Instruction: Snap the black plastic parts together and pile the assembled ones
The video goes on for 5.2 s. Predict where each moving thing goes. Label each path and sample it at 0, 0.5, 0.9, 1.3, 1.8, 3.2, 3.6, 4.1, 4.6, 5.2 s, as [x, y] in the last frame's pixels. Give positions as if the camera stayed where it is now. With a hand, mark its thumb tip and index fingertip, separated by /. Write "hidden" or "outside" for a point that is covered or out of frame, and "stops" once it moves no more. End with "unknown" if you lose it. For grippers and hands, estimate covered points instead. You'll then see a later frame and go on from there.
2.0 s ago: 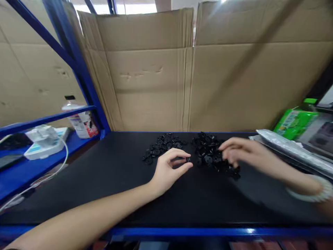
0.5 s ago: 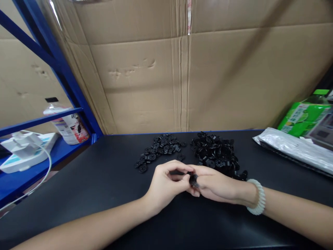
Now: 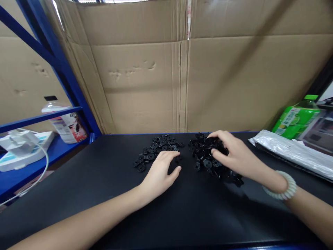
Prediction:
small black plastic part: hidden [179, 170] [191, 173] [194, 179] [194, 182] [193, 173] hidden hidden hidden hidden
small black plastic part: hidden hidden hidden hidden hidden hidden hidden hidden [186, 167] [186, 179]
left hand: [180, 167]/[183, 156] [182, 171]/[183, 171] [194, 178]/[193, 167] [200, 191]/[200, 175] [202, 193]/[202, 179] [186, 174]/[194, 168] [188, 186]/[196, 170] [185, 176]/[177, 162] [188, 183]/[188, 174] [186, 181]/[191, 177]
right hand: [213, 150]/[207, 141] [227, 137]/[221, 134] [197, 177]/[187, 171] [194, 181]/[185, 177] [196, 191]/[184, 176] [200, 188]/[187, 168] [216, 149]/[209, 137] [217, 151]/[208, 143] [217, 153]/[207, 151] [213, 161]/[205, 162]

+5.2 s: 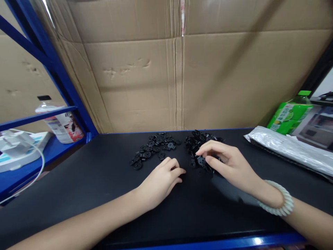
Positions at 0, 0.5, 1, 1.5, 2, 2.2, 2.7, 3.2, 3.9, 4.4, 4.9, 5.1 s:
small black plastic part: [182, 176] [188, 171] [195, 163] hidden hidden hidden hidden hidden hidden hidden hidden hidden
small black plastic part: hidden hidden hidden hidden hidden [173, 168] [189, 177] [188, 186] [201, 158] hidden hidden hidden
small black plastic part: hidden hidden hidden hidden hidden hidden hidden hidden hidden hidden [171, 162] [184, 165]
left hand: [181, 177]/[187, 173] [187, 178]/[190, 169] [180, 167]/[179, 160] [177, 175]/[182, 165] [170, 168]/[173, 166] [170, 171]/[175, 169] [189, 182]/[195, 175] [191, 187]/[199, 190] [182, 166]/[183, 160] [176, 165]/[177, 160] [175, 165]/[177, 160] [184, 169]/[187, 161]
right hand: [207, 157]/[199, 158] [191, 172]/[190, 167] [196, 164]/[191, 161] [216, 135]/[211, 134] [212, 144]/[207, 144] [198, 164]/[194, 163] [190, 180]/[183, 172] [191, 189]/[179, 181] [200, 160]/[195, 151] [213, 145]/[205, 139] [205, 157]/[199, 156] [193, 167]/[190, 163]

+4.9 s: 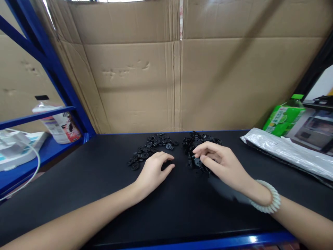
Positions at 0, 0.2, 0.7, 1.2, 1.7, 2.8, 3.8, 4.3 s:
small black plastic part: [169, 163] [181, 165] [186, 173] hidden hidden hidden hidden hidden
small black plastic part: hidden hidden hidden hidden hidden [185, 172] [187, 178] [187, 177]
left hand: [172, 165]/[174, 161] [180, 170]/[184, 161] [183, 178]/[190, 171] [179, 169]/[180, 154] [175, 165]/[176, 159] [186, 176]/[191, 172] [185, 174]/[189, 176] [184, 181]/[188, 173]
right hand: [201, 157]/[195, 156] [189, 167]/[186, 164] [190, 168]/[177, 169] [198, 157]/[196, 147] [208, 140]/[203, 137] [186, 170]/[181, 170] [181, 181]/[183, 182] [186, 180]/[172, 161]

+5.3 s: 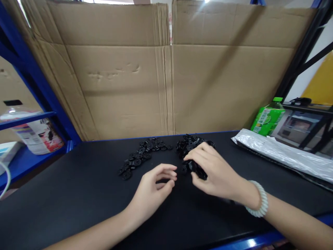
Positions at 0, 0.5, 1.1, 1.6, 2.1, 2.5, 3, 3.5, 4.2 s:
small black plastic part: hidden hidden [164, 176] [182, 191] [184, 195] [182, 188] [192, 165] hidden hidden
left hand: [175, 181]/[178, 172] [167, 176]/[160, 159] [162, 179]/[170, 175] [183, 198]/[190, 190] [183, 199]/[193, 195] [177, 184]/[183, 179] [172, 185]/[180, 183] [137, 164]/[141, 165] [179, 189]/[189, 182]
right hand: [196, 173]/[185, 163] [197, 166]/[186, 162] [185, 205]/[178, 203] [185, 200]/[170, 186] [187, 205]/[175, 195] [186, 198]/[168, 184] [206, 171]/[189, 154] [204, 169]/[189, 166] [181, 193]/[176, 190]

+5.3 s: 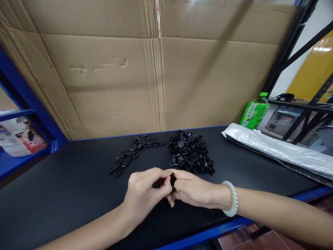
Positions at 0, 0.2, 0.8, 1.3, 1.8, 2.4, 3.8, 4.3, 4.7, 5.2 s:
small black plastic part: [172, 181] [164, 167] [161, 179] [164, 180] hidden hidden hidden hidden hidden hidden
small black plastic part: hidden hidden hidden hidden hidden hidden [170, 183] [173, 191] [171, 191] [169, 168]
left hand: [168, 178]/[173, 181] [161, 168]/[162, 166] [157, 179]/[159, 179] [158, 184]/[152, 183] [162, 185]/[168, 171] [160, 175]/[152, 157] [171, 187]/[176, 179] [175, 193]/[180, 187] [173, 192]/[178, 189] [163, 167]/[164, 164]
right hand: [173, 192]/[165, 183] [175, 181]/[165, 172] [164, 187]/[163, 176] [171, 190]/[160, 178] [188, 165]/[178, 153] [183, 167]/[174, 163] [172, 186]/[162, 178] [178, 196]/[157, 193] [176, 196]/[156, 183] [177, 180]/[167, 165]

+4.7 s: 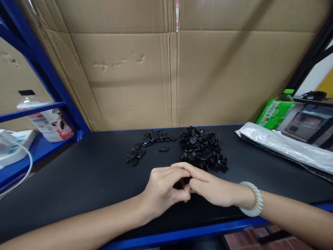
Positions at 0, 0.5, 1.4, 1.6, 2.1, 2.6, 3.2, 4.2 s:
small black plastic part: [185, 182] [183, 161] hidden hidden hidden hidden hidden hidden
small black plastic part: [163, 149] [164, 151] [165, 154] [170, 151] [187, 174] [194, 176] hidden hidden
left hand: [187, 183]/[193, 180] [178, 159]/[178, 156] [168, 157]/[171, 154] [173, 155]/[173, 150] [190, 182]/[192, 171] [191, 186]/[199, 177] [184, 177]/[192, 177] [179, 176]/[184, 168]
right hand: [189, 187]/[170, 173] [191, 173]/[181, 157] [202, 153]/[195, 152] [197, 157]/[194, 156] [190, 180]/[173, 162] [195, 190]/[173, 173] [190, 186]/[169, 170] [203, 153]/[190, 142]

